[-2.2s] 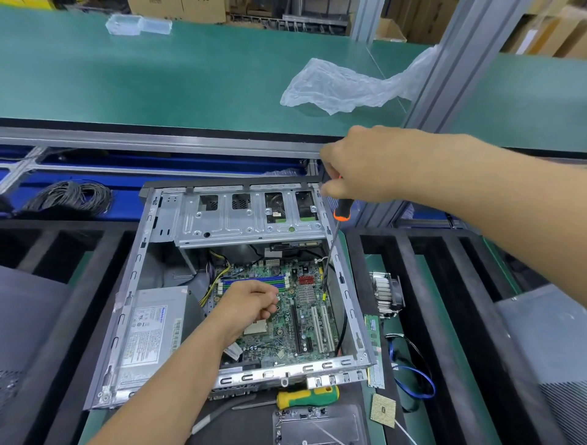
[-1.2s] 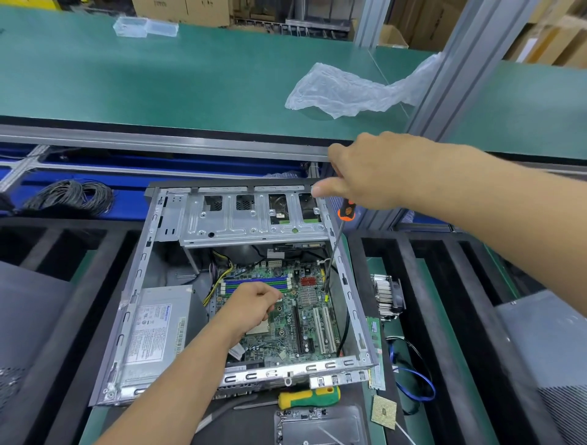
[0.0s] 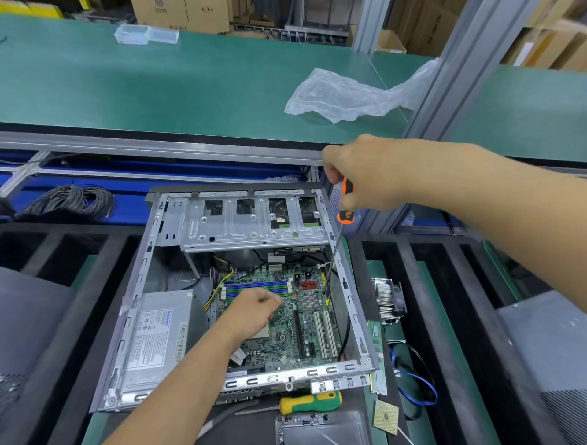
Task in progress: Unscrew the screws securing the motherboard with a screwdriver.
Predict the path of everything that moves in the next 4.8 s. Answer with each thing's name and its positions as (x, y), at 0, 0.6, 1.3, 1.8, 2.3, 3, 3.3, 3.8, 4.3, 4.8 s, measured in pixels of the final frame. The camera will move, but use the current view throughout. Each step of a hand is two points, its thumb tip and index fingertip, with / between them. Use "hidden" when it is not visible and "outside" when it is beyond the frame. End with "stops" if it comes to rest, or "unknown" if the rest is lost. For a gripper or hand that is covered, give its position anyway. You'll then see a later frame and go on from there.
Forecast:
right hand: (341, 203)/(339, 181) (339, 212)/(339, 179) (319, 209)/(343, 181) (312, 194)/(353, 176) (325, 199)/(352, 185) (351, 209)/(336, 188) (327, 195)/(346, 172) (333, 197)/(341, 177) (335, 205)/(341, 181) (328, 212)/(327, 183)

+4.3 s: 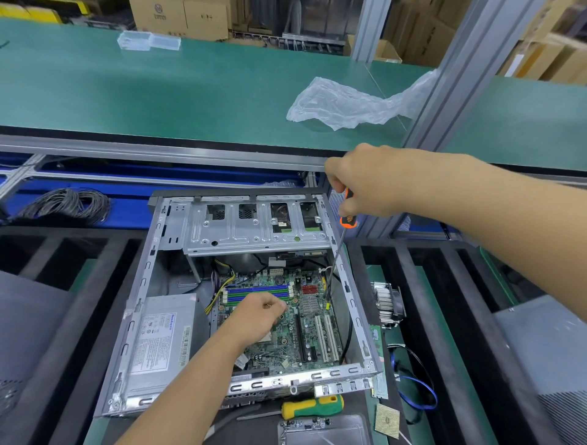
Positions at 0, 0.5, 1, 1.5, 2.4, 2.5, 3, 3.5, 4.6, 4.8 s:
orange and black long screwdriver: (348, 223) (341, 223) (348, 224) (351, 220) (355, 218) (359, 215) (393, 219) (402, 234) (409, 241) (402, 250)
left hand: (284, 299)/(286, 307) (288, 301)/(288, 309) (308, 288)/(308, 288) (315, 294)/(314, 289) (305, 302)/(300, 289) (307, 306)/(300, 292) (313, 319)/(301, 300) (305, 298)/(297, 313) (266, 281)/(279, 274) (262, 292)/(276, 276)
right hand: (339, 210)/(344, 186) (333, 217)/(332, 188) (332, 210)/(344, 188) (330, 202)/(354, 176) (350, 199)/(354, 174) (354, 196)/(360, 172) (406, 192)/(416, 184) (427, 206)/(435, 205) (438, 215)/(445, 216) (430, 225)/(437, 224)

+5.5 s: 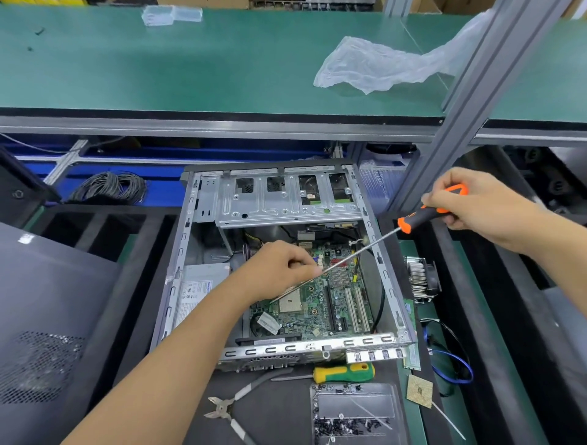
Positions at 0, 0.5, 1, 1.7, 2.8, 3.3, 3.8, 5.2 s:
orange and black long screwdriver: (396, 229) (294, 203) (241, 209) (226, 241) hidden hidden (177, 298) (190, 278)
left hand: (323, 268)/(319, 275) (285, 286)/(276, 295) (259, 291)/(250, 298) (254, 314)/(242, 315) unknown
right hand: (419, 198)/(434, 201) (283, 155)/(303, 142) (221, 161)/(242, 142) (205, 230)/(219, 204) unknown

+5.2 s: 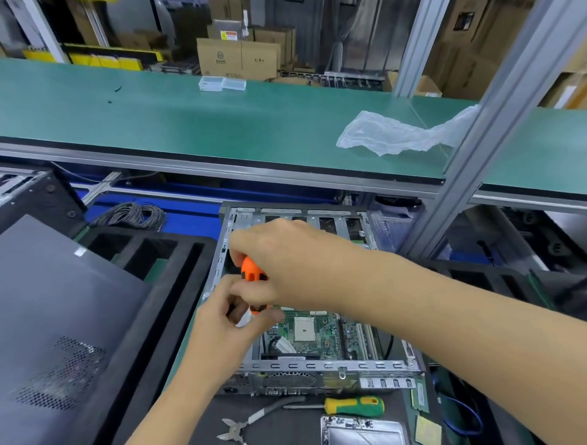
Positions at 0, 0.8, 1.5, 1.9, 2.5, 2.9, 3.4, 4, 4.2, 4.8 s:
orange and black long screwdriver: (253, 281) (260, 287) (263, 285) (262, 286) (263, 285) (262, 283) (262, 279) (265, 282) (264, 278) (262, 282)
left hand: (278, 312)/(258, 301) (270, 310)/(249, 325) (274, 303)/(251, 313) (272, 308)/(257, 322) (272, 306)/(261, 319) (273, 306)/(270, 310) (274, 305)/(268, 306) (280, 304)/(262, 313) (286, 304)/(261, 300) (284, 302)/(266, 297)
right hand: (233, 281)/(245, 263) (256, 300)/(245, 281) (247, 305)/(246, 279) (257, 296)/(245, 276) (241, 301)/(238, 275) (262, 289)/(244, 274) (252, 291)/(244, 266) (246, 311)/(249, 270) (240, 291)/(260, 259) (255, 287)/(248, 268)

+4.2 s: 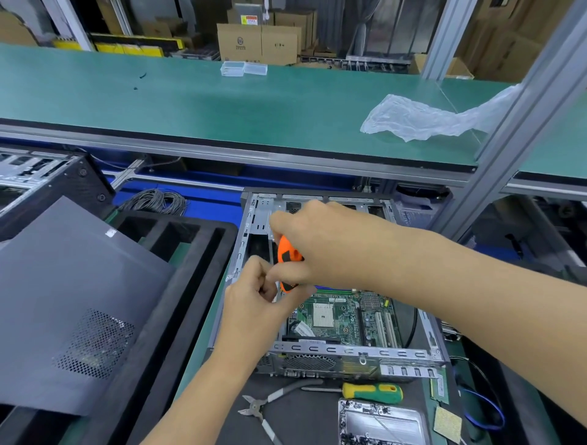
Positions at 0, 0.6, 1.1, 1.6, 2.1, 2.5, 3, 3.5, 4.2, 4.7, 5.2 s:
orange and black long screwdriver: (290, 260) (288, 264) (297, 255) (376, 251) (449, 283) (436, 278) (411, 246) (401, 274) (402, 279) (420, 268) (455, 251)
left hand: (310, 287)/(285, 283) (308, 285)/(291, 279) (311, 289)/(285, 278) (246, 265)/(263, 280) (261, 261)/(276, 287) (299, 271)/(299, 284) (330, 293)/(330, 288) (326, 278)/(324, 283) (326, 277)/(323, 281) (324, 262)/(312, 278) (322, 231)/(317, 266)
right hand: (266, 271)/(285, 241) (280, 269)/(274, 250) (270, 253)/(285, 237) (383, 213)/(397, 213) (489, 253)/(497, 266) (470, 248)/(480, 258) (433, 211)/(440, 216) (420, 244)/(427, 246) (420, 249)/(428, 254) (445, 236)/(455, 246) (496, 223)/(502, 236)

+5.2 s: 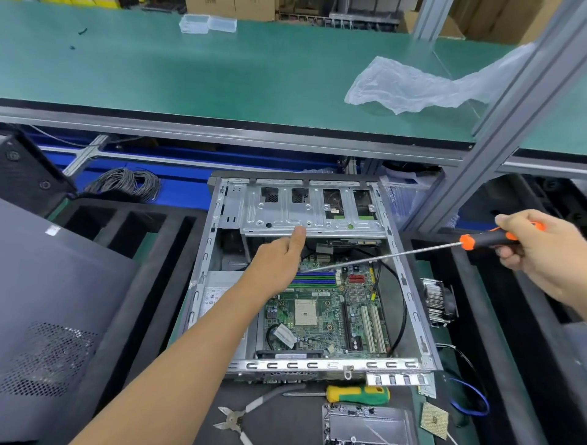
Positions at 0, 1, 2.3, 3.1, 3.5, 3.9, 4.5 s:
orange and black long screwdriver: (451, 245) (482, 254) (454, 291) hidden hidden hidden hidden
left hand: (301, 226)/(298, 263) (383, 296)/(378, 294) (381, 355)/(380, 356) unknown
right hand: (499, 213)/(505, 228) (516, 209)/(524, 215) (454, 275)/(475, 268) unknown

